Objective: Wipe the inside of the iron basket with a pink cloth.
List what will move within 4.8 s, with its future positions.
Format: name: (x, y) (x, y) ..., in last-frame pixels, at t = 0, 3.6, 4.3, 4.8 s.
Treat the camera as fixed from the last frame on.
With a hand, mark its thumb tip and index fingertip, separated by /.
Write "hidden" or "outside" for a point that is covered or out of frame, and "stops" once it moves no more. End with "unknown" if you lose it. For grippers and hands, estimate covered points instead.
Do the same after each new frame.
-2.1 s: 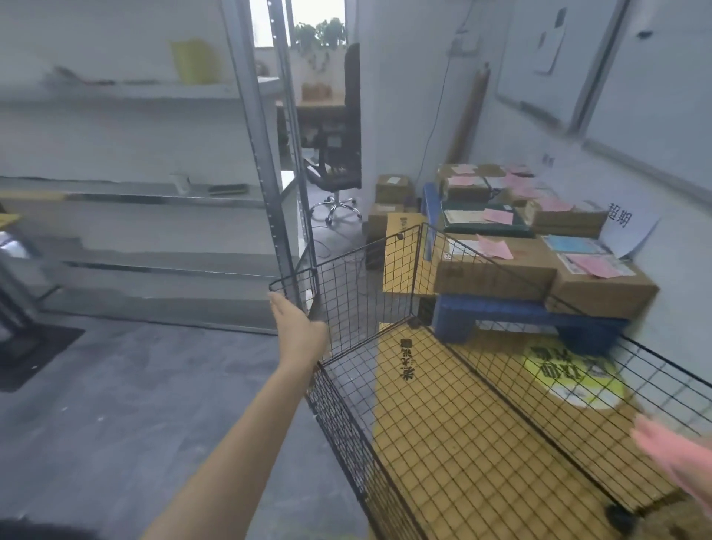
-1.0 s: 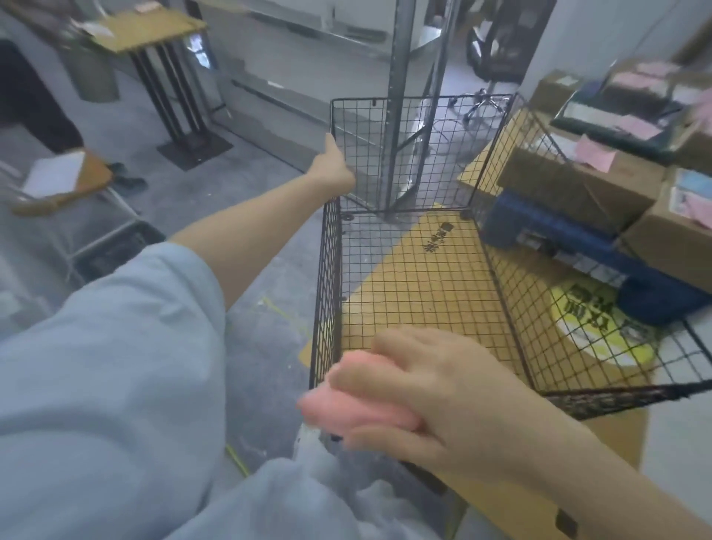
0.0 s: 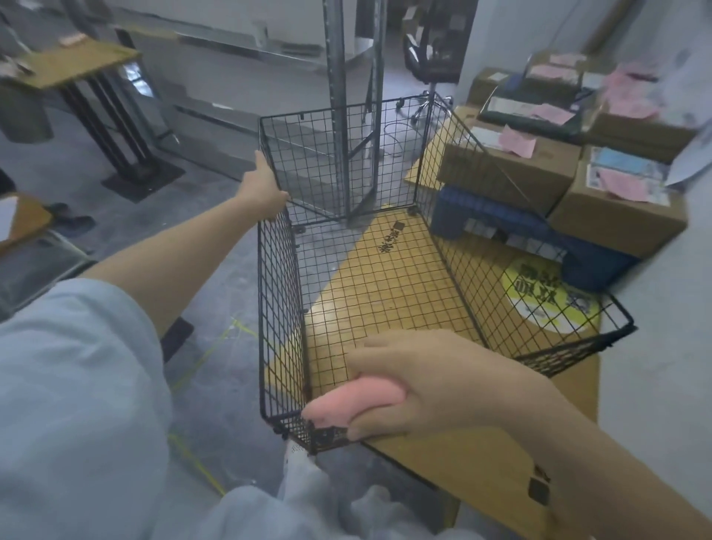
black wire basket: (400, 278) (350, 206) (349, 192) (351, 184)
pink cloth: (352, 401) (391, 217) (411, 211) (322, 224)
left hand: (285, 191)/(254, 147) (372, 134)/(400, 92) stops
right hand: (341, 431)/(361, 393) (352, 229)/(370, 238) (400, 218)/(423, 210) (329, 237)/(324, 220)

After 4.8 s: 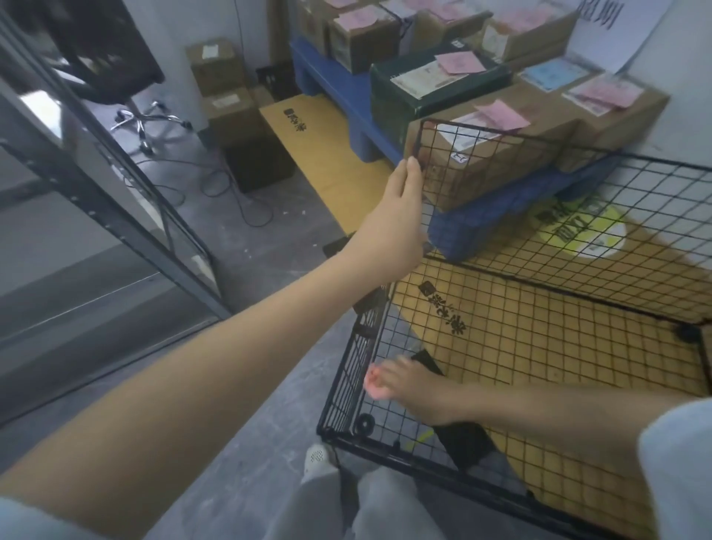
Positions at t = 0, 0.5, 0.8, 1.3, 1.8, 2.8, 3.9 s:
black wire basket: (534, 340) (542, 342) (540, 345) (554, 352) (566, 358) (576, 364) (596, 366)
pink cloth: (376, 382) (450, 263) (449, 281) (421, 431) (481, 345) (497, 451) (548, 501)
left hand: (418, 236)/(408, 151) (423, 233)/(409, 153) (424, 225)/(412, 148) (429, 226)/(412, 145) (431, 232)/(413, 150) (443, 241)/(414, 148) (458, 247)/(414, 157)
right hand: (411, 387)/(368, 374) (477, 279)/(445, 253) (475, 302)/(445, 271) (422, 444)/(401, 419) (479, 366)/(466, 321) (500, 483)/(466, 434) (572, 518)/(548, 500)

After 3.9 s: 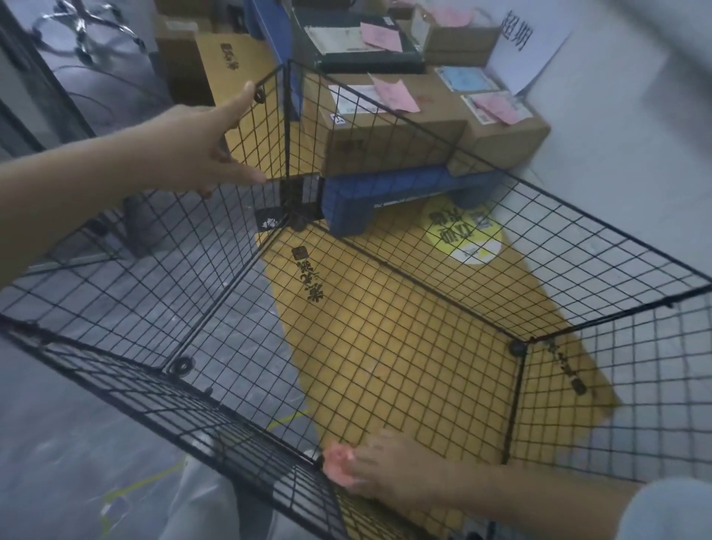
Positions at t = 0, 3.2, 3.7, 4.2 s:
black wire basket: (384, 334) (371, 346) (361, 353) (368, 343)
pink cloth: (339, 464) (455, 412) (395, 339) (342, 274)
left hand: (268, 183)/(251, 81) (270, 172)/(248, 81) (278, 157)/(260, 86) (272, 138)/(263, 79)
right hand: (354, 481)/(341, 464) (471, 431)/(446, 394) unknown

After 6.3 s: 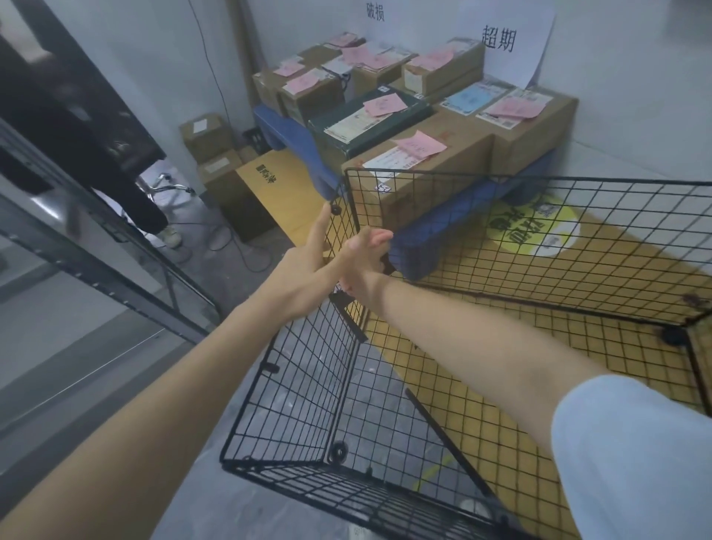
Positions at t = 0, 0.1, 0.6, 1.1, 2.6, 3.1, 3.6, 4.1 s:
black wire basket: (489, 367) (487, 368) (502, 367) (496, 367) (493, 365) (512, 365) (508, 358) (521, 346)
pink cloth: hidden (375, 237) (314, 387) (368, 212) (329, 297) (291, 405) (385, 288) (453, 300)
left hand: (359, 233)/(329, 197) (357, 230)/(329, 195) (340, 223)/(330, 196) (332, 219)/(328, 198) (322, 207)/(325, 200) (335, 210)/(333, 194) (361, 200)/(360, 157) (419, 185)/(457, 141)

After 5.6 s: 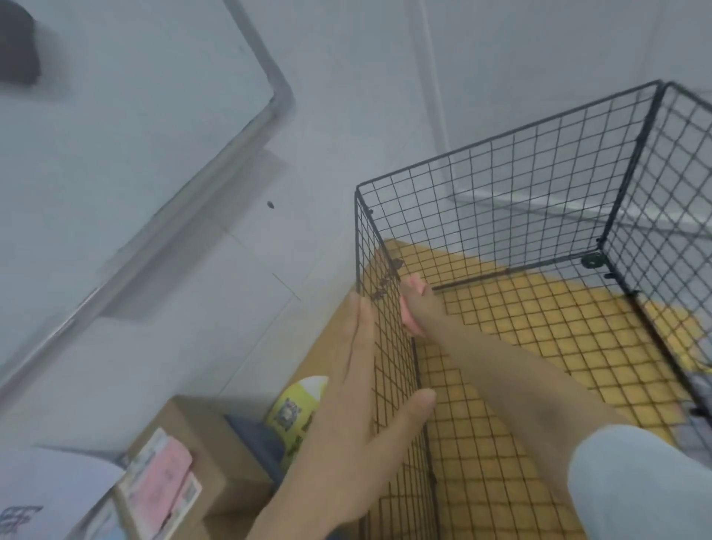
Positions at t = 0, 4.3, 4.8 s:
black wire basket: (528, 345) (539, 358) (538, 357)
pink cloth: (412, 303) (378, 241) (392, 293)
left hand: (433, 391)/(360, 294) (390, 234)/(346, 216) (391, 243)/(350, 220)
right hand: (402, 281)/(410, 287) (368, 242)/(374, 213) (365, 304)/(366, 275)

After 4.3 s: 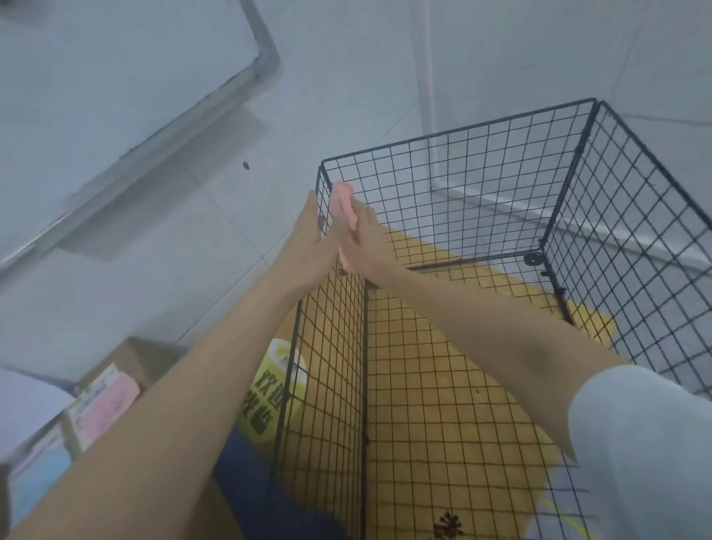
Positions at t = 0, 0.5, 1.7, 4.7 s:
black wire basket: (467, 340) (466, 339) (484, 424) (472, 426)
pink cloth: (343, 217) (345, 266) outside outside
left hand: (346, 210)/(310, 187) (346, 218)/(314, 192) (321, 258)/(287, 225) (288, 208)/(290, 211)
right hand: (333, 217)/(341, 190) (319, 272)/(323, 246) outside outside

